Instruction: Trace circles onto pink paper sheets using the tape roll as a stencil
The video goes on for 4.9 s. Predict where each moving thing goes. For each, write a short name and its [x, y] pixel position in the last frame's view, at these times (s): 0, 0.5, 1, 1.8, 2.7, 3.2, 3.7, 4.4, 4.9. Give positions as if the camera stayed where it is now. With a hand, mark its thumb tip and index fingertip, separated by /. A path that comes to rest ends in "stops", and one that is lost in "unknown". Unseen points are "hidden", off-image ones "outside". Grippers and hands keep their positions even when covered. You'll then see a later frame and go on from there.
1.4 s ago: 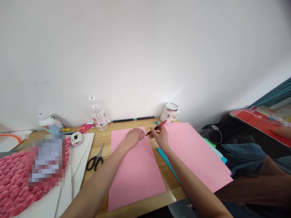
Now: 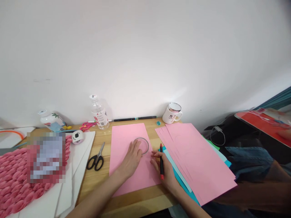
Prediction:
black and red marker pen: [161, 162] [164, 150] [152, 127] [141, 129] [157, 136] [165, 143] [161, 147] [154, 170] [149, 167]
left hand: [140, 153]/[141, 157] [139, 155]/[141, 155] [138, 151]/[146, 148] [141, 152]/[148, 148] [140, 149]/[146, 150] [140, 149]/[146, 151] [144, 149]/[146, 151] [144, 149]/[146, 149] [139, 150]/[145, 148]
right hand: [153, 160]/[154, 158] [157, 143]/[153, 141] [149, 125]/[148, 129] [139, 130]/[139, 128] [152, 136]/[155, 137] [160, 141]/[162, 143] [155, 143]/[153, 146] [147, 168]/[142, 166] [143, 164]/[138, 159]

